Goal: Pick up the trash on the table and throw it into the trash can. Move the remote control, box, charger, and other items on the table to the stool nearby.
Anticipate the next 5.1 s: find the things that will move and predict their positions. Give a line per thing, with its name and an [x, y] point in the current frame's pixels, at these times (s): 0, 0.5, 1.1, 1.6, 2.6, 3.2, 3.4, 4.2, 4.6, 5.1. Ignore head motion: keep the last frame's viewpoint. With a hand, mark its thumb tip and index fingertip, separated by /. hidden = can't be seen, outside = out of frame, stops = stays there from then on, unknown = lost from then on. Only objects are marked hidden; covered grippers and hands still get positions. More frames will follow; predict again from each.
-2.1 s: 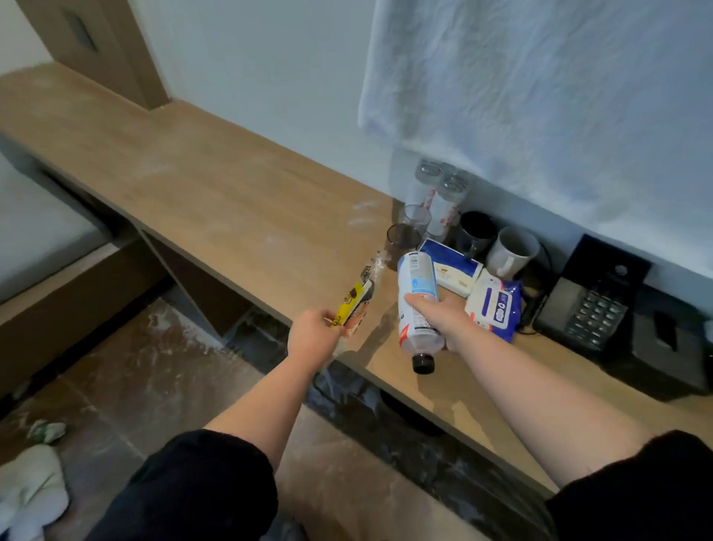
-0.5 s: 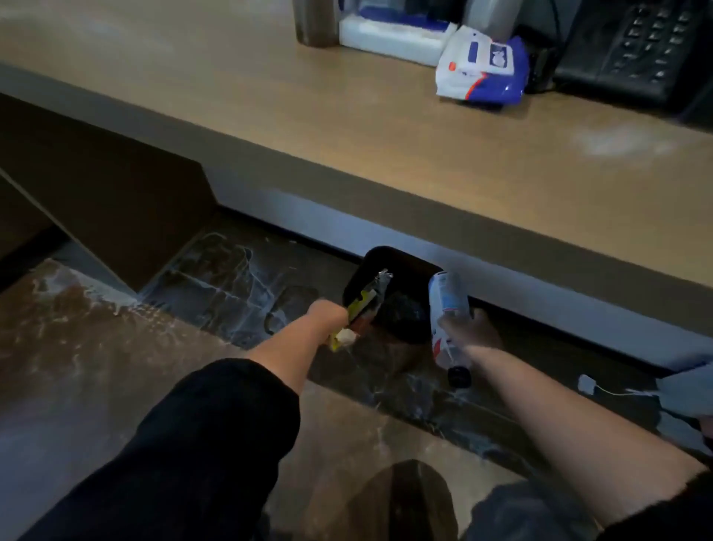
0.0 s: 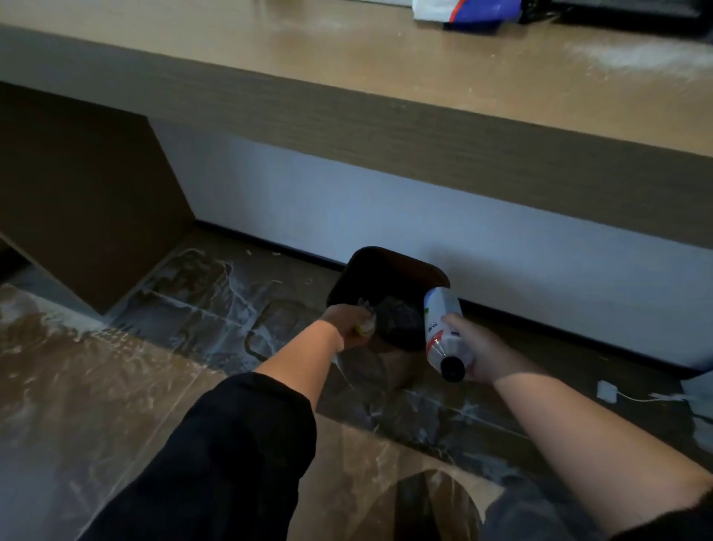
plastic bottle with black cap: [444, 330] [436, 318] hidden hidden hidden hidden hidden hidden hidden hidden
left hand: [372, 317]/[368, 316] [355, 312]/[355, 299] [356, 318]/[346, 284] [330, 309]/[323, 247] unknown
right hand: [435, 319]/[439, 335] [426, 312]/[443, 318] [390, 303]/[406, 272] [364, 310]/[383, 250] unknown

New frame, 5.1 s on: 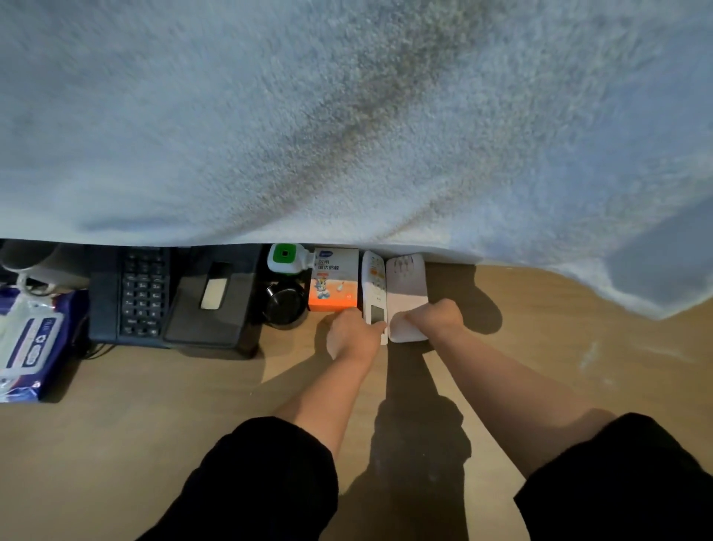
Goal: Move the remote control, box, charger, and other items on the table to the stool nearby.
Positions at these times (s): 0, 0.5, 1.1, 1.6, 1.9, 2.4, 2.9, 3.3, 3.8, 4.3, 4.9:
white remote control: [374, 294] [383, 316] [227, 360] outside outside outside outside outside outside outside outside
pale pink power bank: [407, 296] [443, 319] [310, 346] outside outside outside outside outside outside outside outside
left hand: [380, 321]/[364, 325] [385, 334]/[377, 336] [235, 380]/[229, 373] outside outside outside outside outside outside outside outside
right hand: [402, 315]/[421, 319] [443, 333]/[450, 330] [315, 361]/[334, 345] outside outside outside outside outside outside outside outside

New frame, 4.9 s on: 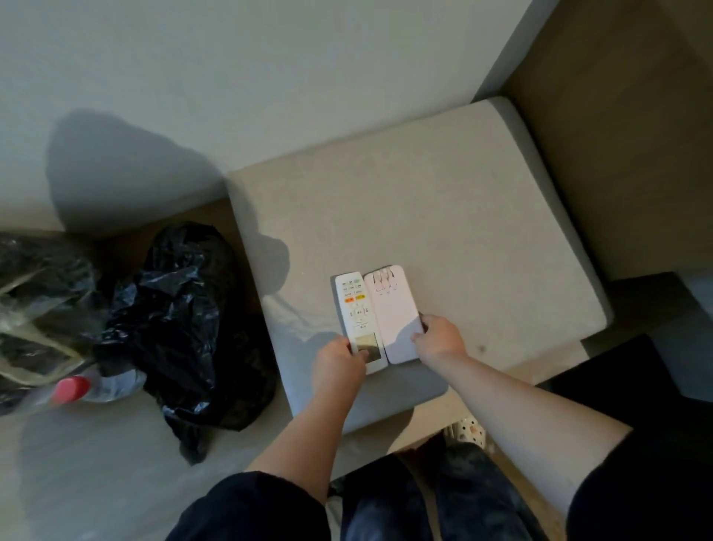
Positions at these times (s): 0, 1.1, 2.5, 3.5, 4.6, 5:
white remote control: [360, 321] [374, 350] stops
pale pink power bank: [394, 313] [407, 331] stops

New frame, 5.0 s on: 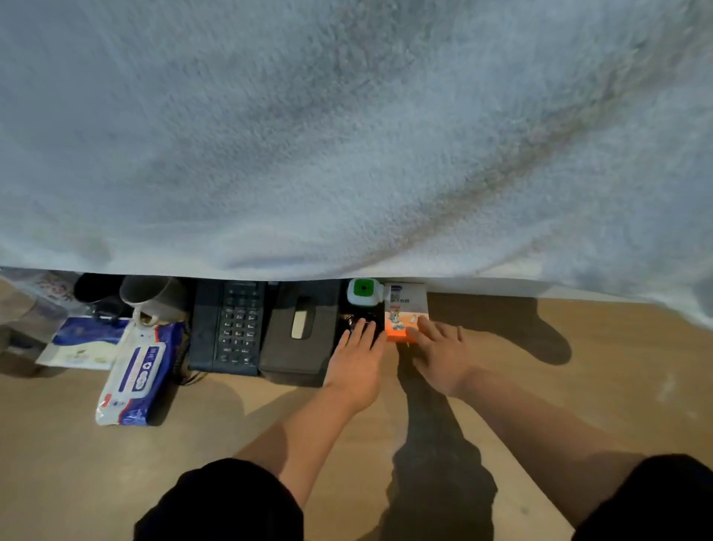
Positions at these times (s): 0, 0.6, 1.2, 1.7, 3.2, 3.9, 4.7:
orange and white box: [405, 311] [428, 331] [443, 338] [347, 342] outside outside outside
left hand: [372, 361]/[382, 322] [425, 350]/[411, 322] [432, 351]/[421, 342] [311, 339]/[302, 331] outside outside outside
right hand: [412, 355]/[406, 323] [449, 331]/[449, 326] [460, 343]/[462, 327] [363, 324]/[360, 317] outside outside outside

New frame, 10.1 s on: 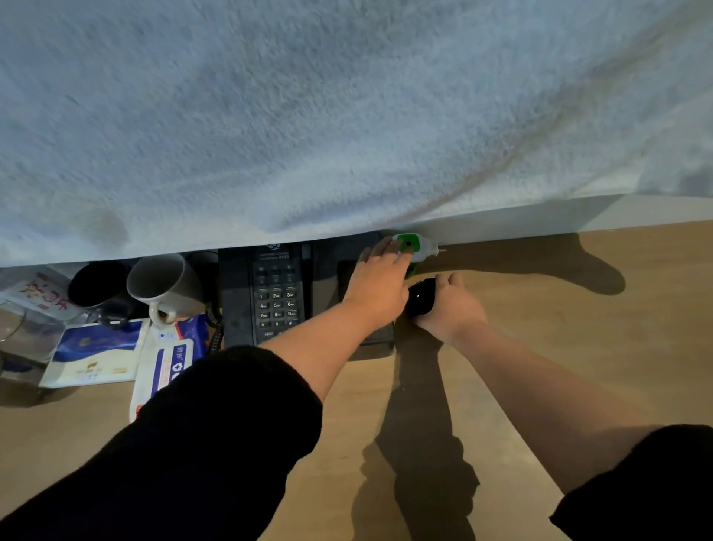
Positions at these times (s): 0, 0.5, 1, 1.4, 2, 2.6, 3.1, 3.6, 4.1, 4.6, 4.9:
green and white plug-in mosquito repeller: [413, 247] [423, 247] [404, 261] [339, 286] outside outside outside outside outside outside outside
round black ashtray: [422, 298] [422, 298] [434, 302] [406, 297] outside outside outside outside outside outside outside
left hand: [403, 279]/[409, 243] [417, 261]/[403, 258] [411, 261]/[391, 250] [344, 299]/[325, 270] outside outside outside outside outside outside outside
right hand: [410, 317]/[426, 289] [413, 314]/[431, 284] [428, 326]/[444, 289] [401, 322]/[422, 278] outside outside outside outside outside outside outside

